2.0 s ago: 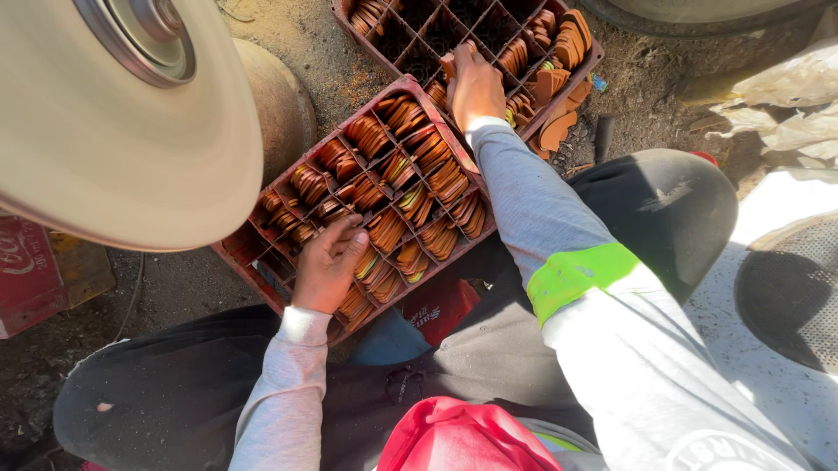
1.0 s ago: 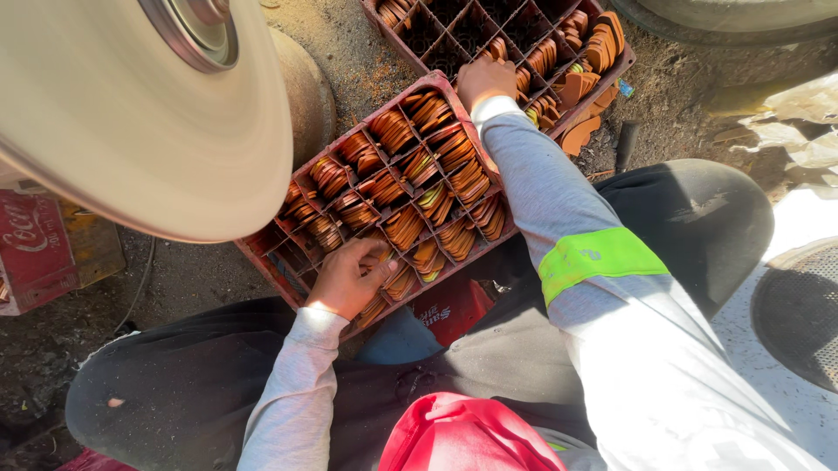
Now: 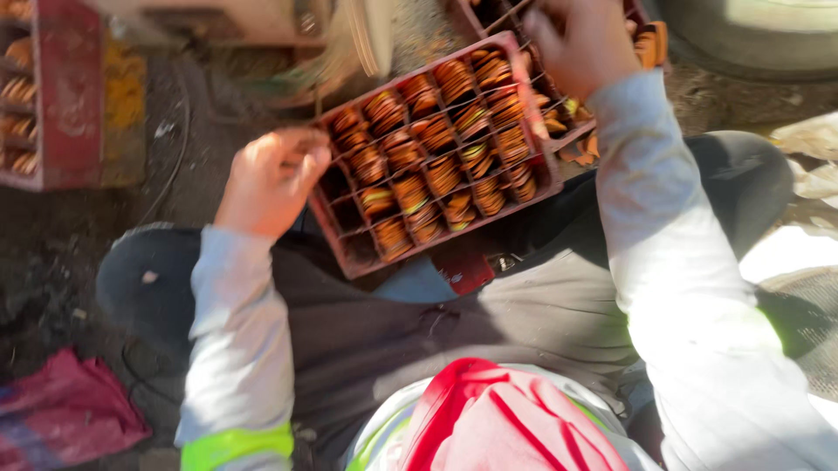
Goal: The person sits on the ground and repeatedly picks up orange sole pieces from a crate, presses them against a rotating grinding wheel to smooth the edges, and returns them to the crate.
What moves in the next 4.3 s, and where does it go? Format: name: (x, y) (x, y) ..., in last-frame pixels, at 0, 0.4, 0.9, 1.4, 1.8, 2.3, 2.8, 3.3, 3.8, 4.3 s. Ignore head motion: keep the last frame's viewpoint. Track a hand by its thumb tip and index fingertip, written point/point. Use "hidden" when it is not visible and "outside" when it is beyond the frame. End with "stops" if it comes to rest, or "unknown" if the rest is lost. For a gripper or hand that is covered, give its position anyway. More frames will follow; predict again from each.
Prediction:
curved orange sole piece: hidden hidden hidden hidden hidden (390, 225) (414, 244) (406, 207) (395, 191) (397, 192)
left hand: (321, 157)/(321, 141) (333, 159)/(332, 149) (397, 248)/(391, 232) (393, 251)/(395, 244) (391, 249)/(391, 241) (366, 189)/(373, 184) (407, 248)/(404, 220) (403, 207)/(405, 195) (377, 174)/(388, 168) (378, 172)/(385, 155)
right hand: (531, 19)/(543, 19) (441, 251)/(436, 232) (440, 181)/(434, 160) (431, 187)/(433, 170) (428, 199)/(425, 179) (398, 237)/(382, 215) (441, 160)/(442, 156) (436, 147)/(424, 144) (421, 163)/(426, 158) (420, 162)/(423, 157)

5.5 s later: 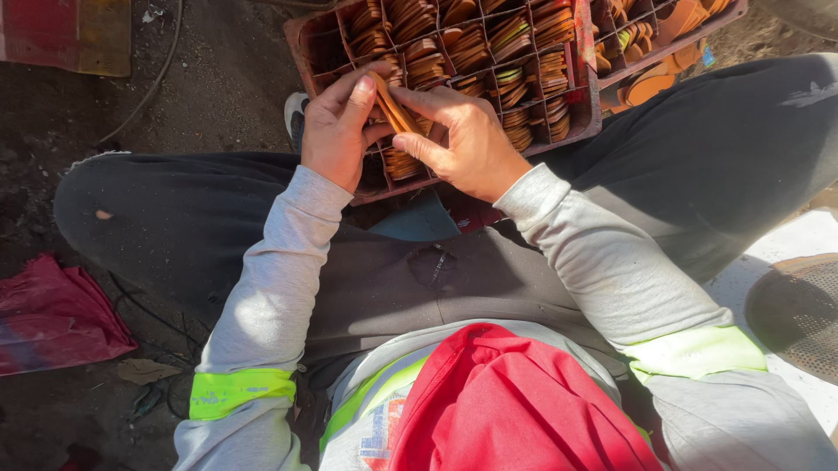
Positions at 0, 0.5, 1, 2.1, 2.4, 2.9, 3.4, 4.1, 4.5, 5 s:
curved orange sole piece: (390, 110) (389, 117) (393, 94) (381, 103) (396, 109) (406, 96) (386, 107) hidden hidden hidden
curved orange sole piece: (398, 109) (397, 114) (420, 75) (388, 100) (411, 93) (414, 88) (391, 104) (463, 83) (459, 79) (445, 89)
left hand: (366, 81)/(386, 68) (345, 76)/(375, 56) (345, 69)/(359, 70) (334, 74)/(355, 42) (356, 70)/(366, 56) (367, 72)/(387, 62) (349, 69)/(368, 51) (395, 126)/(397, 116) (386, 171)/(398, 139) (372, 168)/(373, 143)
right hand: (397, 143)/(397, 89) (396, 161)/(406, 108) (448, 76)/(452, 79) (393, 152)/(411, 112) (424, 108)/(426, 100) (427, 103)/(434, 82) (396, 154)/(406, 116) (485, 114)/(480, 87) (456, 114)/(472, 82) (430, 112)/(443, 73)

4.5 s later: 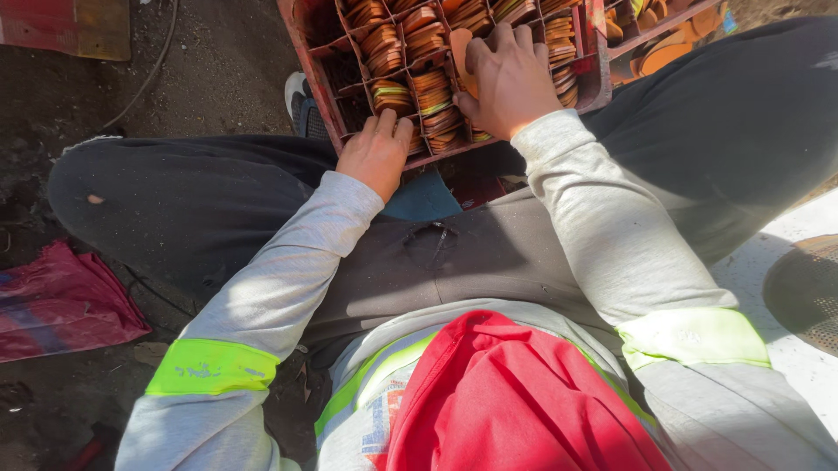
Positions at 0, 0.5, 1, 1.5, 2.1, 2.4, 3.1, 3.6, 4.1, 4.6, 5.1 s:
curved orange sole piece: (463, 59) (449, 70) (456, 69) (463, 69) (458, 65) (447, 61) (468, 76) (468, 76) (468, 76) (468, 76) hidden
stack of orange sole pieces: (409, 137) (409, 137) (409, 137) (409, 137) (409, 137) (399, 143) (385, 139) (379, 109) (391, 110) (408, 107) (464, 51)
left hand: (389, 156)/(402, 123) (375, 153)/(376, 127) (383, 145)/(387, 122) (381, 147)/(401, 112) (381, 155)/(396, 113) (379, 167)/(391, 119) (368, 160)/(361, 103) (375, 69)/(372, 51) (363, 55)/(384, 54) (397, 47)/(407, 50) outside
right hand: (461, 96)/(477, 62) (434, 94)/(446, 52) (424, 92)/(433, 44) (465, 15)/outside (453, 29)/(472, 7) (436, 71)/(448, 46) (400, 174)/(384, 112) (377, 153)/(392, 76) (380, 158)/(418, 114) (395, 145)/(443, 125) (449, 112)/(497, 44)

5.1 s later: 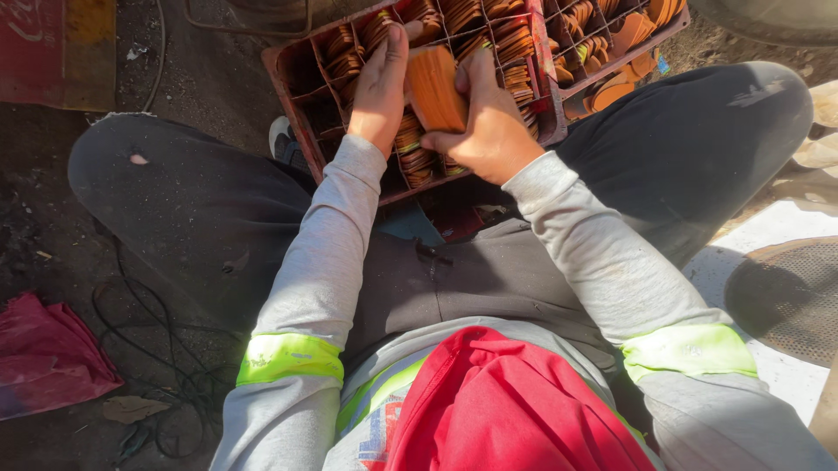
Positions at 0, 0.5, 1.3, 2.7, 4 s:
curved orange sole piece: hidden hidden hidden (445, 11) outside
stack of orange sole pieces: (435, 89) (445, 97) (442, 96) (443, 117) (443, 117)
left hand: (390, 37)/(417, 27) (418, 57)/(420, 57) (432, 96)/(432, 93) (436, 93)/(417, 49) (399, 53)/(399, 23)
right hand: (425, 145)/(464, 84) (451, 133)/(461, 91) (438, 138)/(457, 88) (445, 43)/outside (389, 21)/outside

